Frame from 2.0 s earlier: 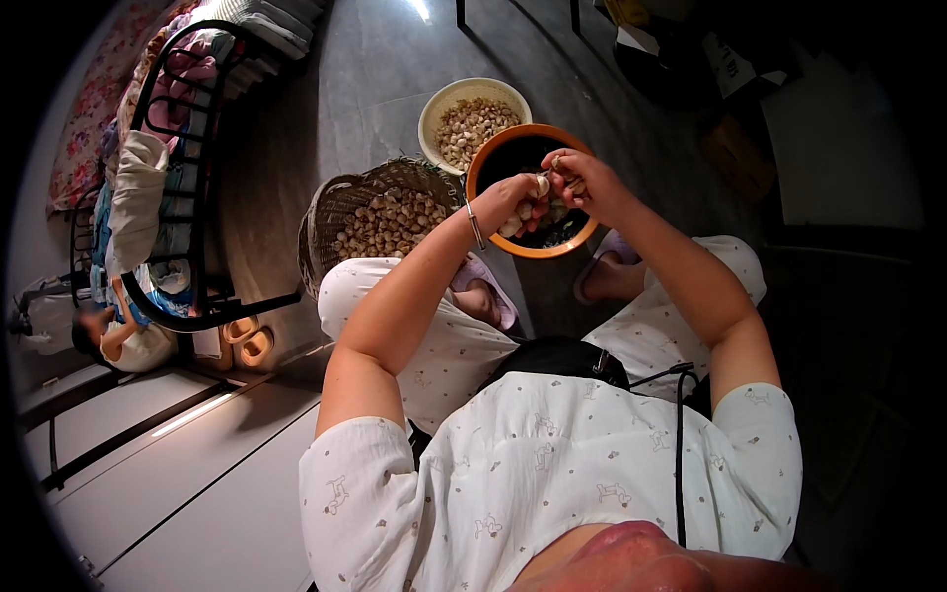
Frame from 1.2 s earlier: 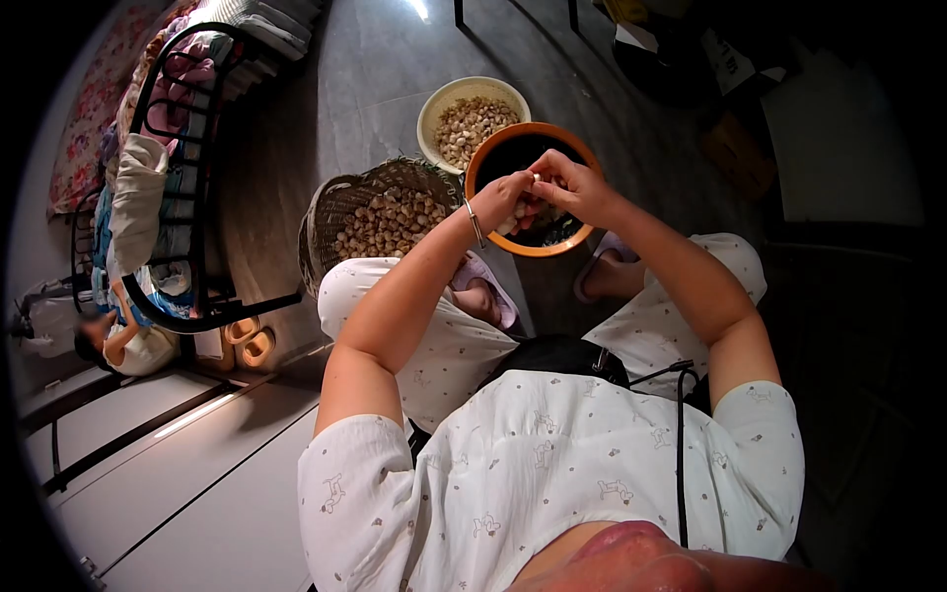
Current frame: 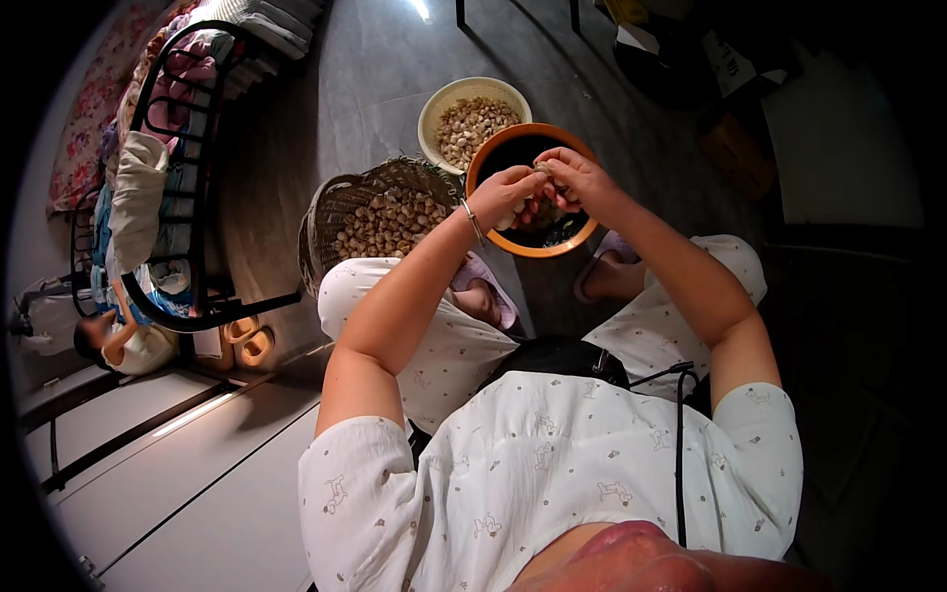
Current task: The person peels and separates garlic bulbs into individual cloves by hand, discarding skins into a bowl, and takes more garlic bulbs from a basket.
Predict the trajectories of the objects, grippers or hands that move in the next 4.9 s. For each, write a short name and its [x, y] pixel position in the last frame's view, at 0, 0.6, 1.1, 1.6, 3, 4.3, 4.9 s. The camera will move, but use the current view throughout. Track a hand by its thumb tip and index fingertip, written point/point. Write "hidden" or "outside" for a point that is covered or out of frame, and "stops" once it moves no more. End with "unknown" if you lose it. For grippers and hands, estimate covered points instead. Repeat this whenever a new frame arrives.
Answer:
handful of garlic cloves: [570, 194] hidden hidden hidden hidden [562, 163] [570, 159]

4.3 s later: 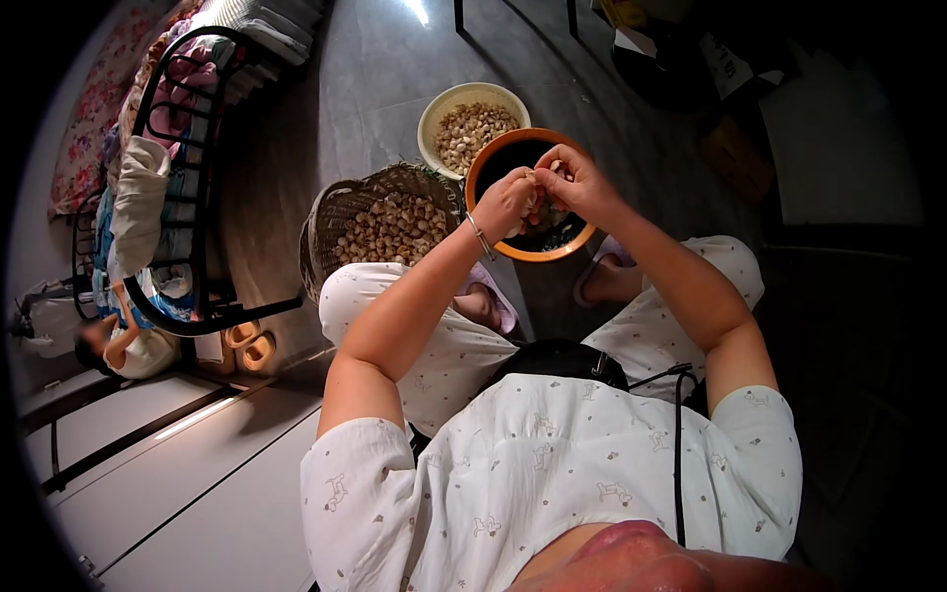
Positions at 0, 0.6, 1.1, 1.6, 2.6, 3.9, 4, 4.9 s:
handful of garlic cloves: [559, 169] [568, 164] [571, 166] [564, 170] [569, 172] hidden hidden [575, 183]
left hand: [535, 171]/[542, 187] [532, 166]/[543, 186] [536, 170]/[547, 180] [539, 177]/[544, 186] [545, 184]/[546, 182] [543, 182]/[542, 191] [543, 181]/[542, 189] [509, 149]/[535, 176]
right hand: [538, 169]/[539, 170] [550, 158]/[545, 163] [552, 161]/[542, 161] [545, 170]/[532, 156] [549, 167]/[540, 160] [543, 172]/[535, 171] [548, 166]/[534, 164] [565, 144]/[561, 164]

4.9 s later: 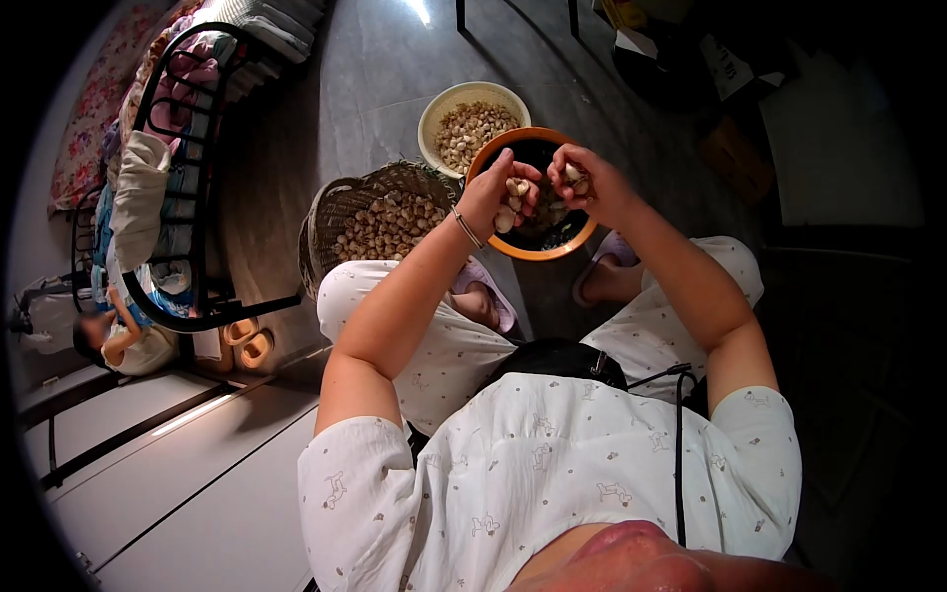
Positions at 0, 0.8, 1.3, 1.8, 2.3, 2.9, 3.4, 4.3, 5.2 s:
garlic bulb: [516, 186] [535, 184] [537, 182] [537, 180] [540, 181] [541, 183] [541, 179] [536, 179] [530, 185]
left hand: [510, 146]/[536, 174] [521, 152]/[540, 176] [540, 176]/[532, 186] [529, 161]/[539, 183] [537, 177]/[540, 195] [537, 172]/[541, 191] [535, 169]/[538, 187] [532, 169]/[534, 187] [526, 165]/[532, 175]
right hand: [566, 142]/[562, 162] [541, 177]/[541, 177] [539, 183]/[548, 188] [547, 169]/[549, 175] [540, 179]/[549, 186] [546, 172]/[550, 179] [552, 166]/[544, 172] [546, 170]/[537, 176] [536, 176]/[535, 178]

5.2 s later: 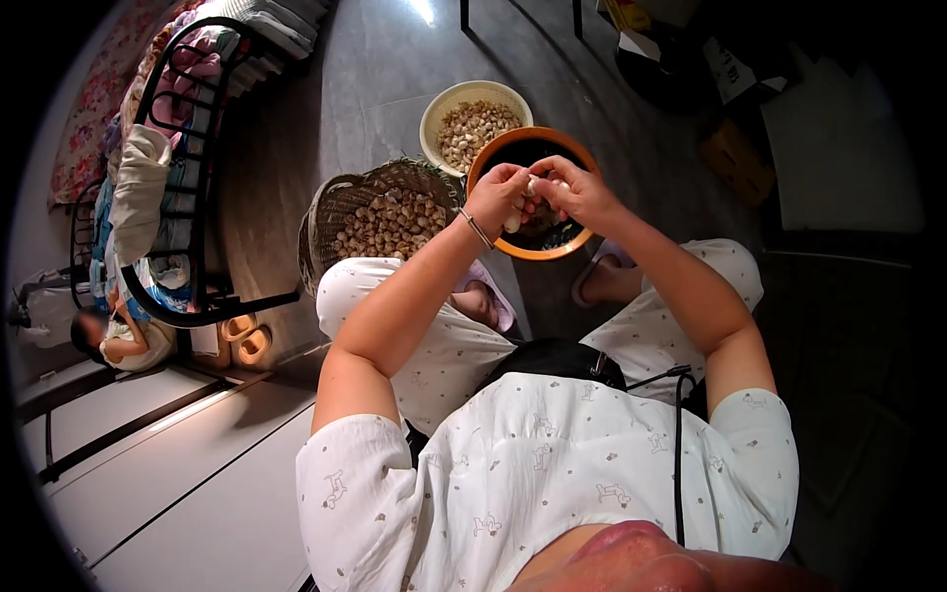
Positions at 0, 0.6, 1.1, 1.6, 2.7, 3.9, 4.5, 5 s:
garlic bulb: [521, 203] [524, 212] [526, 204] [533, 212] [445, 151] [544, 175] [544, 187] [541, 172]
garlic bulb: [512, 222] [510, 231] [513, 226] [520, 232] [452, 173] hidden hidden [501, 220]
left hand: [529, 163]/[535, 174] [536, 170]/[541, 194] [539, 165]/[552, 178] [545, 161]/[568, 181] [416, 122]/[440, 116] [539, 178]/[537, 185] [540, 188]/[537, 186] [525, 169]/[528, 181]
right hand: [539, 175]/[538, 176] [539, 181]/[546, 183] [557, 160]/[550, 176] [557, 154]/[536, 180] [485, 103]/[479, 111] [543, 183]/[542, 164] [546, 194]/[545, 175] [544, 177]/[538, 159]

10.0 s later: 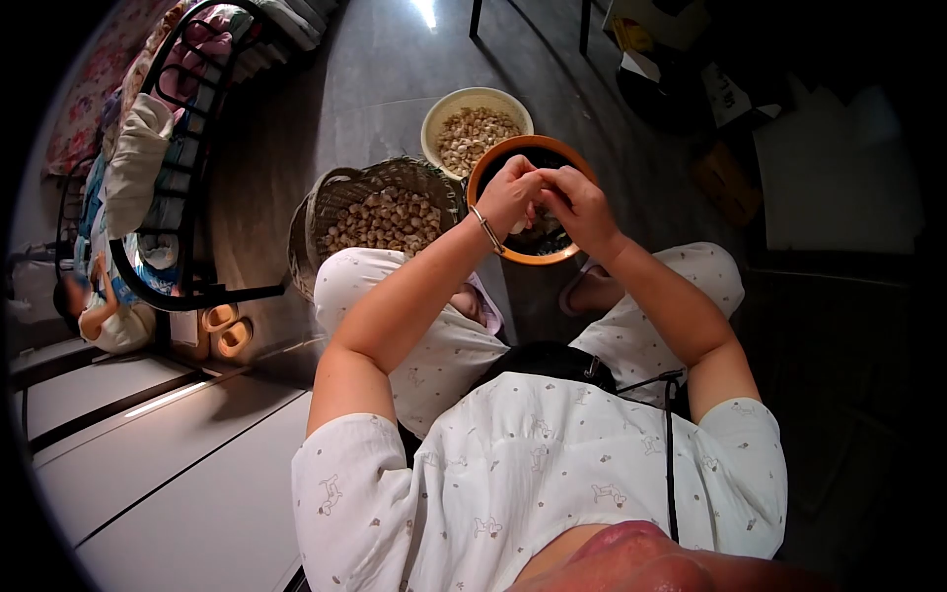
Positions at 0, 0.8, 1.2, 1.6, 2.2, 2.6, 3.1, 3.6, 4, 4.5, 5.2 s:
garlic bulb: [534, 179] [539, 176] [535, 177] [545, 172] [546, 178] [546, 177] [548, 174] [550, 174] [551, 177] [556, 183] [548, 177]
left hand: [540, 169]/[537, 173] [541, 168]/[542, 170] [530, 171]/[539, 171] [541, 166]/[540, 160] [552, 171]/[544, 173] [551, 174]/[546, 175] [554, 175]/[549, 166] [555, 174]/[551, 168] [551, 176]/[548, 169] [557, 186]/[548, 181] [534, 164]/[547, 166]
right hand: [543, 190]/[540, 170] [548, 180]/[546, 168] [543, 184]/[543, 170] [555, 168]/[547, 160] [556, 179]/[546, 173] [557, 180]/[549, 171] [562, 173]/[549, 158] [560, 173]/[546, 159] [560, 177]/[545, 162] [558, 178]/[548, 170] [564, 166]/[547, 161]

